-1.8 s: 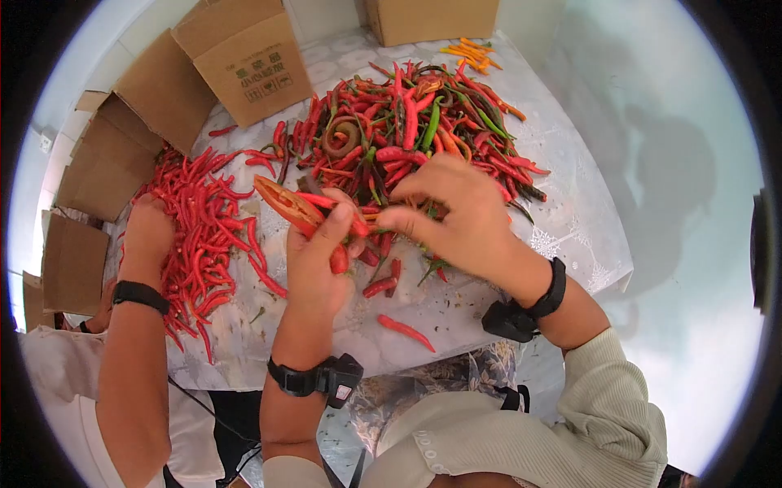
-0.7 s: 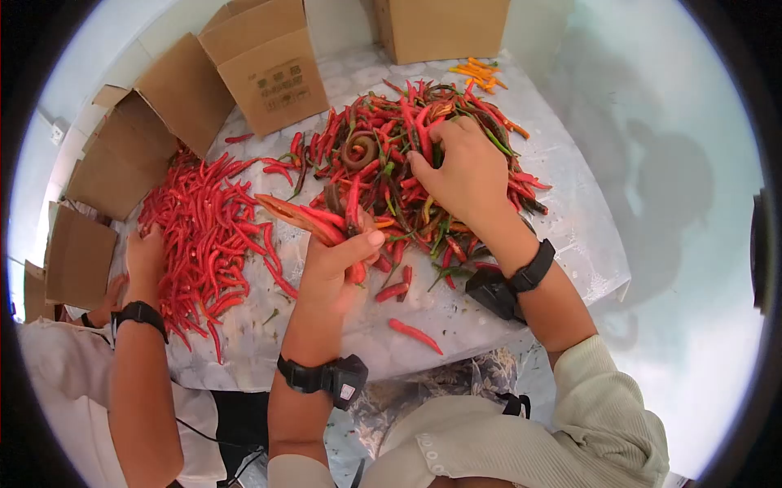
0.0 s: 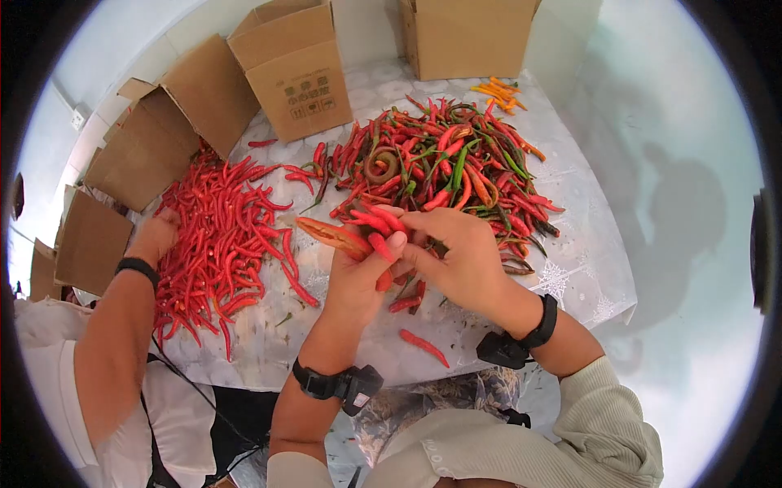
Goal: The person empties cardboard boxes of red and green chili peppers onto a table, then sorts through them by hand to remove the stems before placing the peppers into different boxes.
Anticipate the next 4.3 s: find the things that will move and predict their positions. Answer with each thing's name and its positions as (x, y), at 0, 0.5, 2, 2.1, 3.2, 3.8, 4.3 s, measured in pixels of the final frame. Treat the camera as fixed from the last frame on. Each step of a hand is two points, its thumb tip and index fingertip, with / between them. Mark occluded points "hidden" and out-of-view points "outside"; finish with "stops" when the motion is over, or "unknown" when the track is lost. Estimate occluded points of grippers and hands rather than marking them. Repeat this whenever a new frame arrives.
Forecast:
bunch of red chili peppers: (363, 237) (347, 235) (345, 238) (347, 234) (346, 232) (349, 235) (360, 238)
bright green chili pepper: (459, 165) (459, 165) (459, 165) (459, 165) (477, 151) (422, 221) (423, 218)
left hand: (399, 238)/(391, 211) (376, 236)/(380, 214) (390, 231)/(364, 215) (389, 231)/(365, 215) (383, 238)/(373, 215) (389, 236)/(380, 217) (408, 251)/(382, 220)
right hand: (410, 247)/(404, 218) (443, 184)/(443, 167) (402, 252)/(410, 247) (402, 256)/(408, 252) (467, 173)/(468, 177) (424, 239)/(424, 232) (425, 229)/(422, 214)

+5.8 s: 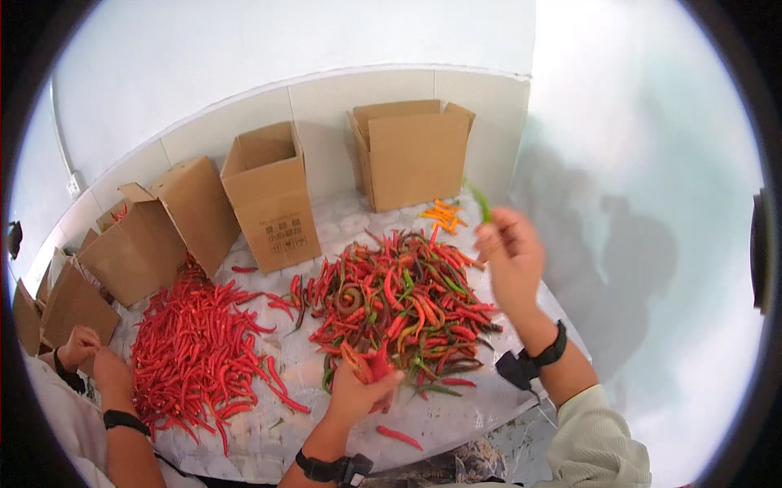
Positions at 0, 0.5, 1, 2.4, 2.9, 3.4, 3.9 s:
bunch of red chili peppers: (365, 362) (348, 361) (334, 355) (318, 355) (321, 359) (321, 355) (328, 359)
bright green chili pepper: (481, 203) (451, 25) hidden hidden hidden hidden hidden
left hand: (398, 373)/(384, 364) (379, 368)/(368, 357) (365, 360)/(358, 345) (352, 352)/(347, 338) (359, 357)/(342, 340) (352, 360)/(347, 343) (359, 367)/(351, 345)
right hand: (483, 229)/(486, 216) (464, 42)/(470, 37) (429, 218)/(434, 218) (374, 356)/(375, 348) (376, 365)/(377, 354) (376, 370)/(377, 362) (387, 379)/(389, 363)

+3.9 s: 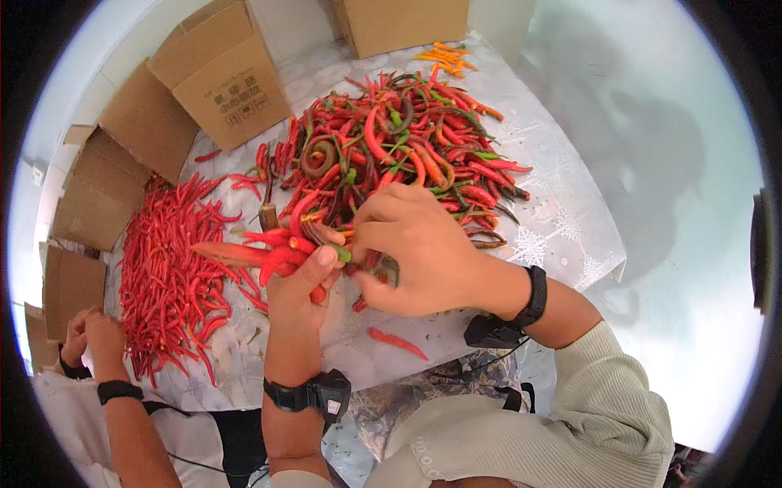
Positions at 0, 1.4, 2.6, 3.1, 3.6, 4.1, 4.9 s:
bunch of red chili peppers: (282, 250) (274, 237) (266, 239) (264, 244) (257, 245) (271, 243) (278, 244)
curved red chili pepper: hidden hidden hidden hidden (319, 229) (306, 223) (295, 214)
left hand: (326, 256)/(315, 223) (283, 229)/(296, 215) (280, 232)/(281, 206) (274, 234)/(280, 212) (266, 235)/(268, 212) (307, 239)/(305, 214) (328, 242)/(314, 217)
right hand: (369, 272)/(370, 247) (407, 200)/(395, 185) (418, 158)/(417, 146) (394, 209)/(392, 202) (365, 232)/(366, 220) (347, 251)/(350, 239) (347, 254)/(352, 242)

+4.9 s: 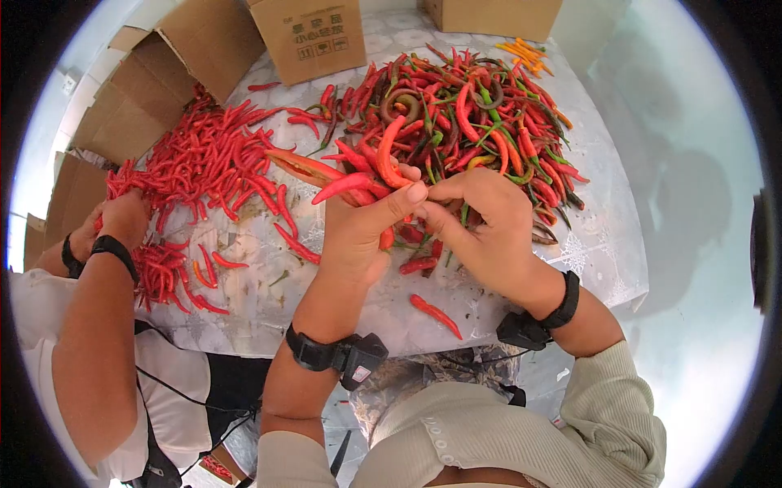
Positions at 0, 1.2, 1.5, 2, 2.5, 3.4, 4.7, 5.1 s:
bunch of red chili peppers: (357, 179) (358, 183) (358, 185) (335, 173) (340, 174) (345, 170) (375, 180) (375, 177)
curved red chili pepper: (385, 152) (383, 166) (384, 166) (351, 144) (352, 147) (364, 148) (402, 169) (400, 167)
short red chili pepper: hidden hidden hidden hidden (516, 160) (517, 110) (421, 186) (413, 182)
left hand: (417, 190)/(401, 161) (412, 212)/(397, 163) (410, 216)/(395, 166) (374, 185)/(359, 152) (358, 172)/(361, 150) (376, 188)/(373, 155) (419, 202)/(408, 167) (418, 204)/(408, 166)
right hand: (429, 208)/(440, 197) (433, 226)/(446, 218) (435, 233)/(446, 219) (530, 129)/(530, 128) (519, 149)/(535, 151) (531, 123)/(527, 114) (439, 224)/(443, 211) (525, 126)/(525, 118)

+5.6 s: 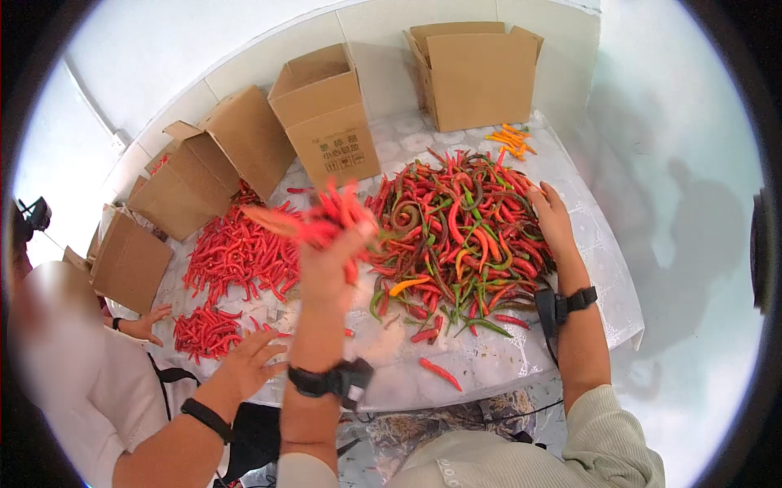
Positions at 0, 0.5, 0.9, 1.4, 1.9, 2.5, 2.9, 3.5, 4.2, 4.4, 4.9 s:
bunch of red chili peppers: (325, 223) (302, 35) (308, 62) hidden hidden hidden hidden hidden hidden hidden hidden
large handful of mixed chili peppers: hidden hidden hidden (473, 180) (463, 186) (463, 191) (477, 170) (481, 103) (294, 20) (301, 62) (307, 92)
left hand: (368, 224)/(354, 197) (317, 56)/(312, 55) (317, 78)/(311, 80) (310, 97)/(298, 97) (440, 188)/(405, 170) (463, 199)/(424, 172) (478, 177)/(446, 143) (482, 106)/(442, 61) outside (276, 44)/(285, 46) (283, 70)/(282, 76)
right hand: (533, 190)/(542, 185) (544, 180)/(551, 173) (533, 185)/(538, 177) (535, 181)/(535, 174) (499, 181)/(504, 167) (477, 205)/(485, 166) (491, 190)/(494, 140) (494, 123)/(507, 71) (273, 1)/outside (280, 46)/(298, 32) (271, 71)/(271, 64)

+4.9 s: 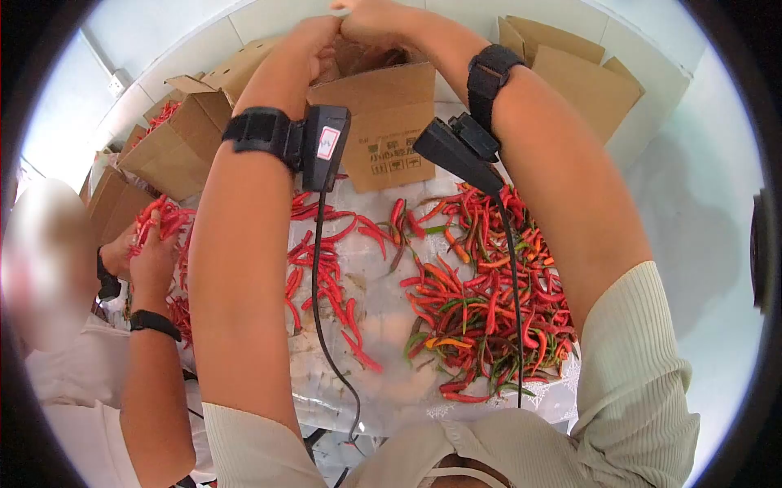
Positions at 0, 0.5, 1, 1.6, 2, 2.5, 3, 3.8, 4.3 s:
long dark chili pepper: (400, 251) (400, 251) (429, 254) (421, 256) hidden hidden hidden hidden hidden
large handful of mixed chili peppers: hidden hidden hidden hidden (490, 223) (490, 223) (496, 228) (495, 258) (497, 244)
left hand: (344, 24)/(339, 30) (375, 231)/(378, 222) (367, 242)/(371, 228) (369, 261)/(368, 251) (382, 240)/(383, 228) (460, 196)/(440, 176) (523, 205)/(510, 203) (488, 284)/(457, 213) (530, 274)/(509, 218)
right hand: (324, 20)/(325, 11) (453, 192)/(443, 184) (452, 243)/(451, 241) (444, 257)/(434, 249) (513, 226)/(508, 223) (556, 201)/(557, 192) (527, 206)/(519, 194) (565, 281)/(574, 235) (525, 293)/(540, 221)

